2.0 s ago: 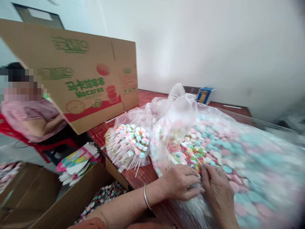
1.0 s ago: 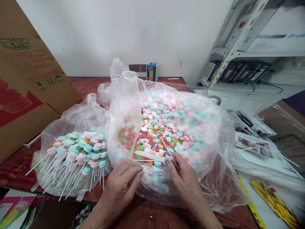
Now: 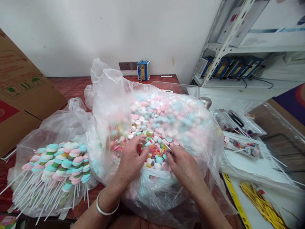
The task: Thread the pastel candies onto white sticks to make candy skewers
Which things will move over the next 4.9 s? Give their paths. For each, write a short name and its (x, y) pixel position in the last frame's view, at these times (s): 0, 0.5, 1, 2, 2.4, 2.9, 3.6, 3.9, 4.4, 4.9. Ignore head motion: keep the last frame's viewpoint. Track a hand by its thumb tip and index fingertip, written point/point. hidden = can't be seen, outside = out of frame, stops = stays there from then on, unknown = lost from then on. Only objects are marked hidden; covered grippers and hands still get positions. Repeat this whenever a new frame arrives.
white stick: (168, 148) (164, 150) (166, 149) (166, 156) (154, 163) (155, 165) (165, 154) (162, 150) hidden hidden
blue macaron candy: hidden (141, 145) (152, 157) (153, 154) (145, 146) (147, 150) (161, 151) (158, 147) (154, 144) (159, 146)
left hand: (148, 146)/(147, 145) (142, 145)/(140, 142) (153, 158)/(152, 154) (156, 157)/(154, 150) (150, 149)/(146, 142) (151, 153)/(149, 145) (146, 161)/(149, 143) (142, 146)/(144, 146) (139, 142)/(141, 140) (144, 140)/(144, 141)
right hand: (169, 153)/(167, 156) (168, 158)/(166, 158) (168, 157)/(165, 156) (157, 157)/(156, 154) (160, 179)/(150, 176) (158, 175)/(150, 178) (169, 162)/(163, 159) (169, 155)/(164, 152) (167, 149)/(163, 152) (166, 152)/(164, 152)

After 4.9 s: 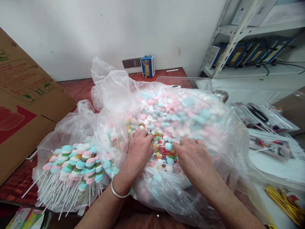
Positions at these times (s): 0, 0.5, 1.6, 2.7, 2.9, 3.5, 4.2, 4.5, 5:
white stick: hidden hidden (173, 140) (198, 142) (178, 134) (186, 142) (184, 147) (186, 149) (176, 166)
blue macaron candy: (169, 146) (179, 140) (171, 136) (193, 135) (174, 130) (182, 135) (182, 138) (183, 142) (174, 160)
green gummy candy: hidden (153, 135) (168, 131) hidden hidden (179, 131) (181, 132) (181, 136) (170, 153)
pink and white macaron candy: hidden hidden hidden (171, 141) (169, 142) (175, 152) (175, 147) (166, 142) (162, 138)
left hand: (152, 141)/(153, 141) (154, 134)/(154, 135) (159, 139)/(163, 133) (174, 140)/(173, 137) (175, 142)/(171, 140) (178, 152)/(176, 151) (177, 150)/(176, 145) (168, 142)/(164, 140) (164, 141)/(160, 137)
right hand: (177, 153)/(175, 153) (181, 155)/(176, 148) (174, 141)/(167, 145) (195, 144)/(191, 148) (184, 137)/(178, 134) (181, 145)/(175, 142) (176, 149)/(172, 143) (180, 152)/(175, 154) (175, 169)/(178, 185)

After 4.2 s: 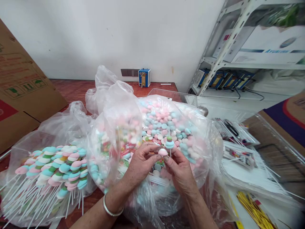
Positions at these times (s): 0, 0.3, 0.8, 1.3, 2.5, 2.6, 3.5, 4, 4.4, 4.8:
white stick: (171, 153) (172, 154) (163, 170) (162, 169) (141, 161) (141, 161) (170, 168) (169, 164) (170, 170) (168, 168)
blue macaron candy: (170, 144) (170, 148) (161, 164) (159, 163) (146, 166) (146, 167) (167, 165) (166, 161) (167, 169) (164, 167)
green gummy candy: (169, 139) (169, 142) (158, 157) (157, 157) (144, 163) (144, 164) (163, 163) (162, 160) (163, 167) (160, 166)
pink and white macaron candy: (163, 152) (155, 147) (152, 144) (154, 147) (142, 159) (143, 160) (160, 161) (159, 159) (158, 165) (156, 164)
left hand: (164, 155)/(164, 150) (157, 147)/(153, 146) (153, 146)/(150, 142) (156, 149)/(155, 145) (141, 152)/(150, 158) (143, 155)/(151, 160) (145, 155)/(148, 155) (144, 153)/(146, 154) (137, 160)/(141, 154) (135, 160)/(136, 160)
right hand: (164, 154)/(161, 148) (167, 157)/(162, 159) (161, 173)/(163, 188) (158, 170)/(161, 188) (151, 177)/(145, 179) (148, 176)/(143, 181) (173, 170)/(176, 178) (170, 164)/(175, 176) (172, 171)/(178, 184) (168, 170)/(175, 182)

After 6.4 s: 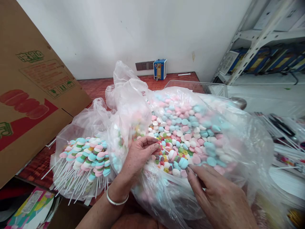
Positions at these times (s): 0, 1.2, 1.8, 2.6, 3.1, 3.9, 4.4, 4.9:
white stick: (186, 167) (175, 160) (179, 163) (168, 168) (192, 146) (184, 153) stops
blue macaron candy: (183, 163) (173, 157) (176, 161) (166, 165) (190, 142) (182, 146) stops
green gummy candy: (178, 159) (169, 155) (171, 158) (163, 160) (186, 137) (180, 141) stops
pink and white macaron candy: (173, 155) (166, 153) (166, 154) (161, 155) (183, 133) (178, 136) (178, 134) (180, 134)
red and green gummy candy: (159, 142) (154, 146) (157, 149) (158, 151) (180, 129) (175, 132) (177, 129) (180, 128)
blue and pink macaron candy: hidden hidden hidden hidden hidden (171, 154) (170, 148) (171, 149)
left hand: (161, 144)/(158, 142) (154, 148)/(154, 144) (158, 148)/(157, 144) (160, 148)/(159, 150) (159, 143)/(164, 141) (175, 153)/(170, 153) (168, 150)/(171, 144) (169, 151)/(171, 146)
right hand: (191, 170)/(192, 180) (185, 168)/(180, 172) (184, 164)/(188, 181) (170, 174)/(167, 183) (187, 151)/(188, 155) (175, 153)/(173, 153) (172, 151)/(174, 154) (171, 151)/(171, 150)

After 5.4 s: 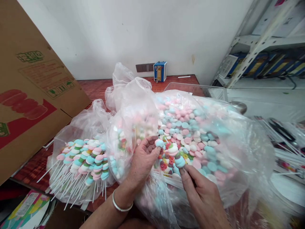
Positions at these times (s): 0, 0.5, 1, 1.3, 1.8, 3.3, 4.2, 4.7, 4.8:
white stick: (182, 167) (179, 175) (176, 175) (169, 174) (167, 175) (177, 174) (181, 177) (193, 174) (189, 169)
blue macaron candy: (180, 162) (177, 170) (174, 170) (167, 169) (165, 170) (175, 169) (178, 172) (190, 169) (185, 164)
green gummy candy: (177, 156) (173, 164) (172, 163) (164, 163) (163, 164) (173, 163) (174, 166) (187, 163) (182, 159)
pink and white macaron candy: (173, 149) (170, 158) (169, 157) (161, 157) (161, 159) (171, 156) (170, 160) (183, 158) (178, 154)
red and green gummy candy: (169, 144) (166, 152) (167, 152) (159, 152) (159, 153) (169, 151) (166, 155) (180, 153) (175, 150)
blue and pink macaron candy: (160, 144) (160, 143) (163, 146) (157, 147) (158, 150) (167, 145) (160, 146) (153, 140) (154, 141)
left hand: (162, 146)/(159, 139) (163, 147)/(159, 140) (164, 151)/(165, 144) (155, 140)/(158, 143) (158, 141)/(162, 148) (166, 142)/(169, 138) (167, 148)/(162, 136) (156, 135)/(155, 136) (157, 134)/(156, 135)
right hand: (179, 170)/(179, 178) (178, 181)/(178, 190) (175, 178)/(174, 192) (170, 177)/(167, 188) (169, 178)/(163, 176) (176, 174)/(168, 181) (183, 183)/(183, 198) (195, 181)/(195, 195) (190, 174)/(190, 187)

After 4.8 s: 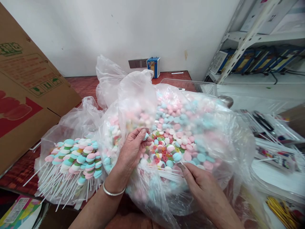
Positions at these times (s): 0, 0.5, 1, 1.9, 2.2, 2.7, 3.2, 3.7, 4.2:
white stick: (181, 162) (174, 147) (176, 149) (168, 164) (164, 166) (163, 167) hidden hidden hidden
blue macaron candy: (177, 157) (170, 145) (173, 145) (165, 159) (163, 161) (161, 162) (155, 171) hidden hidden
green gummy candy: (174, 153) (168, 143) (169, 142) (162, 154) (160, 155) (159, 156) hidden hidden hidden
pink and white macaron candy: (171, 148) (165, 140) (166, 139) (159, 149) (158, 149) (156, 151) (155, 161) hidden hidden
red and green gummy candy: (167, 144) (161, 139) (161, 136) (155, 144) (155, 143) (153, 144) hidden hidden hidden
blue and pink macaron candy: (146, 137) (146, 138) (142, 135) (151, 138) (154, 139) (152, 138) (153, 148) hidden hidden
left hand: (149, 130)/(148, 131) (148, 132)/(150, 131) (141, 128)/(143, 129) (151, 133)/(154, 131) (155, 135)/(157, 132) (145, 129)/(156, 131) (140, 141)/(152, 145) unknown
right hand: (181, 166)/(182, 179) (180, 154)/(180, 162) (176, 151)/(178, 163) (169, 169)/(171, 184) (164, 172)/(161, 180) (161, 170)/(155, 169) (155, 175)/(151, 162) (186, 160)/(182, 161) (172, 170)/(170, 171)

